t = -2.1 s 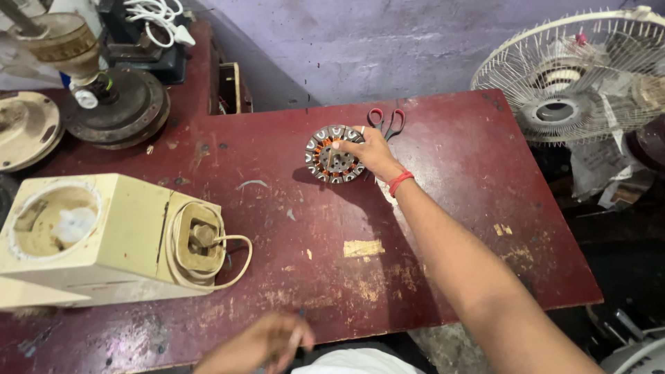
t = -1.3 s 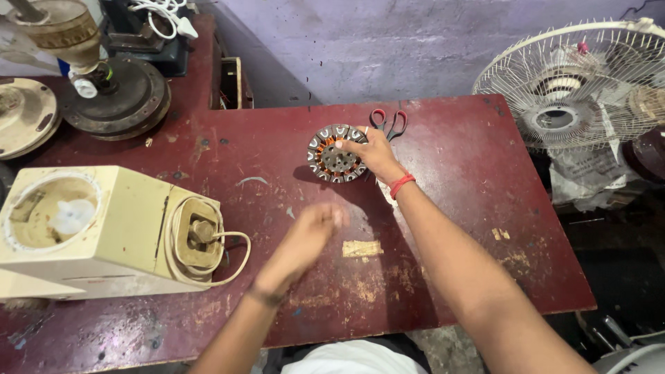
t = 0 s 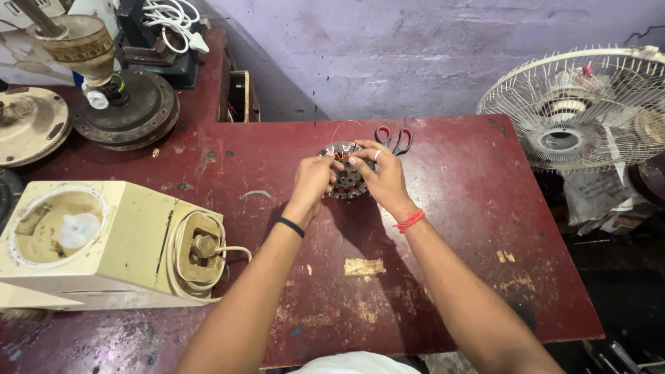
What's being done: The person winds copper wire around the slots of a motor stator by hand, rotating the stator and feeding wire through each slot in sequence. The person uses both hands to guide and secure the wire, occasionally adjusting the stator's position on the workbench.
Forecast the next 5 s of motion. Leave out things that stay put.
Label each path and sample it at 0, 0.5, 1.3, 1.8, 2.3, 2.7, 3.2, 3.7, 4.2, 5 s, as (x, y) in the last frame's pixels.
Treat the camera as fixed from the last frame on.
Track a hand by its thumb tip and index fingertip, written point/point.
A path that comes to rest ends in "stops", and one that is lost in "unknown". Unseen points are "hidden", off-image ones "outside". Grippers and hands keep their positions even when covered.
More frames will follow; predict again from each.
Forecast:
thin copper wire strand: hidden hidden (335, 180) (326, 201) (326, 208) (325, 210) (330, 205) (329, 212) hidden hidden
left hand: (330, 152)/(340, 168) (341, 156)/(345, 173) (336, 185)/(339, 204) (324, 216)/(334, 229) (315, 238)/(328, 230) (314, 238)/(327, 239) (321, 245)/(333, 248) (324, 252)/(329, 250) (329, 187)/(339, 188) (335, 167)/(339, 181)
right hand: (351, 161)/(352, 155) (350, 156)/(356, 134) (347, 162)/(346, 151) (344, 169)/(345, 152) (345, 169)/(349, 154) (345, 166)/(349, 154) (344, 165)/(348, 155) stops

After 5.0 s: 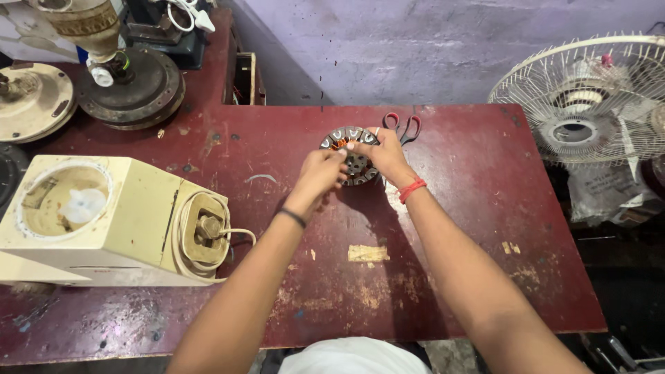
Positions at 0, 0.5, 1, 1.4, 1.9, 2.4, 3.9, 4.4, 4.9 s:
thin copper wire strand: hidden (333, 197) (342, 163) (334, 196) (335, 201) hidden hidden (341, 168) (335, 184)
left hand: (341, 153)/(345, 168) (314, 251)/(321, 253) (340, 171)/(348, 182) (319, 234)/(330, 238) (303, 288)/(313, 291) (334, 256)/(329, 272) (344, 158)/(350, 175) (337, 175)/(343, 191) (331, 193)/(338, 207)
right hand: (349, 146)/(350, 143) (348, 148)/(351, 146) (349, 148)/(350, 144) (349, 148)/(351, 145) (356, 153)/(358, 129) (360, 163)/(343, 149) (354, 150)/(355, 136) (352, 153)/(350, 143) (354, 160)/(354, 136)

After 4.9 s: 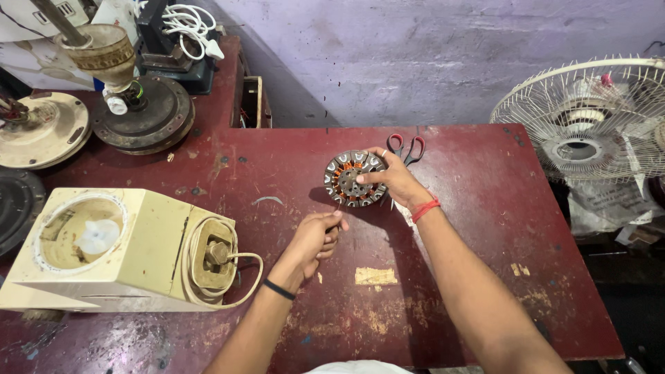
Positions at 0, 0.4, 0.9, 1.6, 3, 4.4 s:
thin copper wire strand: (341, 206) (341, 211) (338, 211) (342, 214) (340, 215) (334, 242)
left hand: (337, 214)/(343, 229) (327, 238)/(338, 223) (323, 243)/(336, 245) (335, 253)/(351, 254) (330, 247)/(340, 248) (342, 199)/(325, 155)
right hand: (359, 180)/(359, 156) (359, 178)/(363, 162) (359, 176)/(366, 164) (355, 174)/(361, 154) (357, 166)/(371, 151) (343, 187)/(349, 188)

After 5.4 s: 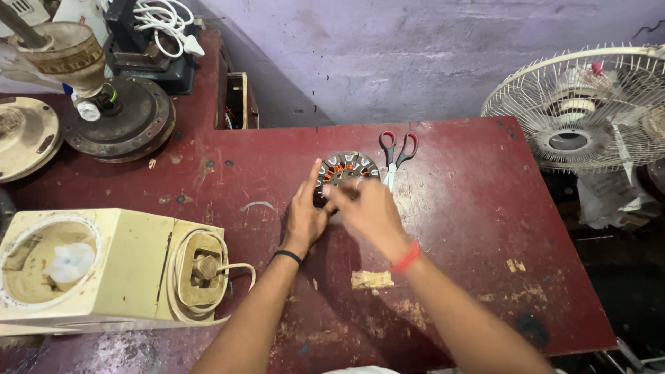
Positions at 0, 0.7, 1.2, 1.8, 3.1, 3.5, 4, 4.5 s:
thin copper wire strand: (328, 239) (330, 220) (331, 207) hidden hidden hidden hidden hidden
left hand: (339, 201)/(317, 158) (337, 205)/(313, 161) (313, 218)/(325, 219) (340, 158)/(347, 170) (341, 158)/(343, 167) (341, 152)/(344, 163) (343, 160)/(345, 169) (340, 164)/(343, 171)
right hand: (328, 198)/(334, 202) (331, 270)/(332, 260) (344, 189)/(340, 179) (356, 170)/(355, 160) (358, 166)/(352, 148) (360, 163)/(356, 147) (359, 160)/(352, 148) (354, 165)/(345, 154)

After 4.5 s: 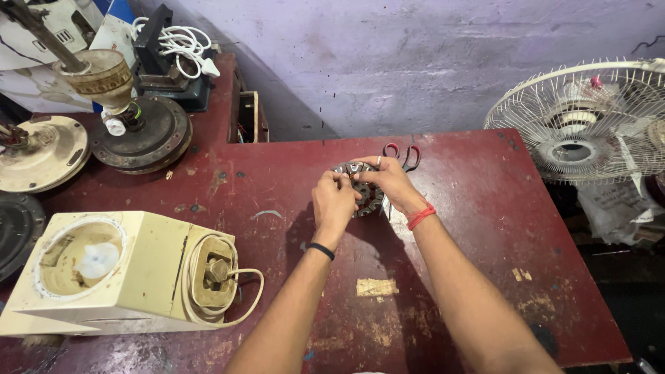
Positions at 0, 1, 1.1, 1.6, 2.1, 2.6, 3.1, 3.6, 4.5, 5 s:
thin copper wire strand: hidden hidden hidden hidden hidden hidden hidden (338, 226) (344, 208) (348, 199)
left hand: (345, 174)/(348, 181) (346, 197)/(349, 195) (346, 197)/(348, 196) (341, 200)/(345, 199) (341, 203)/(346, 203) (342, 199)/(347, 198) (342, 209)/(346, 208) (326, 265)/(332, 262) (300, 281)/(294, 262) (344, 213)/(351, 212)
right hand: (359, 175)/(350, 165) (357, 184)/(355, 168) (357, 184)/(356, 172) (357, 184)/(355, 177) (356, 186)/(355, 176) (354, 184)/(358, 155) (354, 181)/(361, 157) (354, 181)/(369, 162) stops

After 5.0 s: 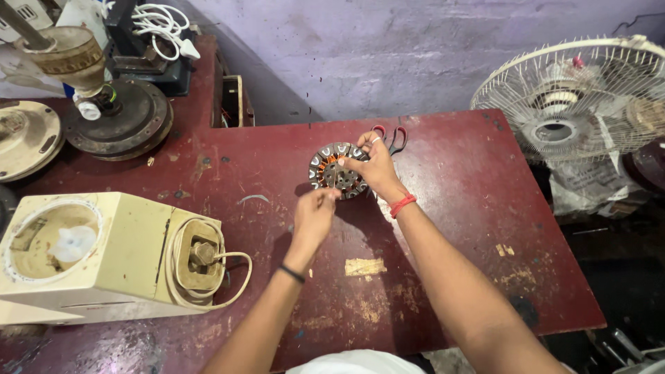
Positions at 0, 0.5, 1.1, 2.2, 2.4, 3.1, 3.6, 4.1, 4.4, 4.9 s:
thin copper wire strand: (336, 181) (312, 267) hidden hidden hidden hidden hidden hidden hidden hidden
left hand: (332, 194)/(339, 194) (300, 317)/(305, 313) (342, 198)/(308, 151) (342, 196)/(306, 151) (341, 198)/(306, 152) (342, 199)/(307, 151) (309, 206)/(309, 192) (323, 190)/(329, 191) (329, 150)/(333, 156) (333, 147)/(339, 160)
right hand: (340, 162)/(358, 144) (340, 162)/(357, 144) (340, 180)/(332, 176) (343, 187)/(321, 177) (341, 194)/(327, 188) (314, 297)/(302, 293) (337, 202)/(322, 194) (348, 177)/(339, 164) (349, 164)/(345, 155) (348, 157)/(350, 138)

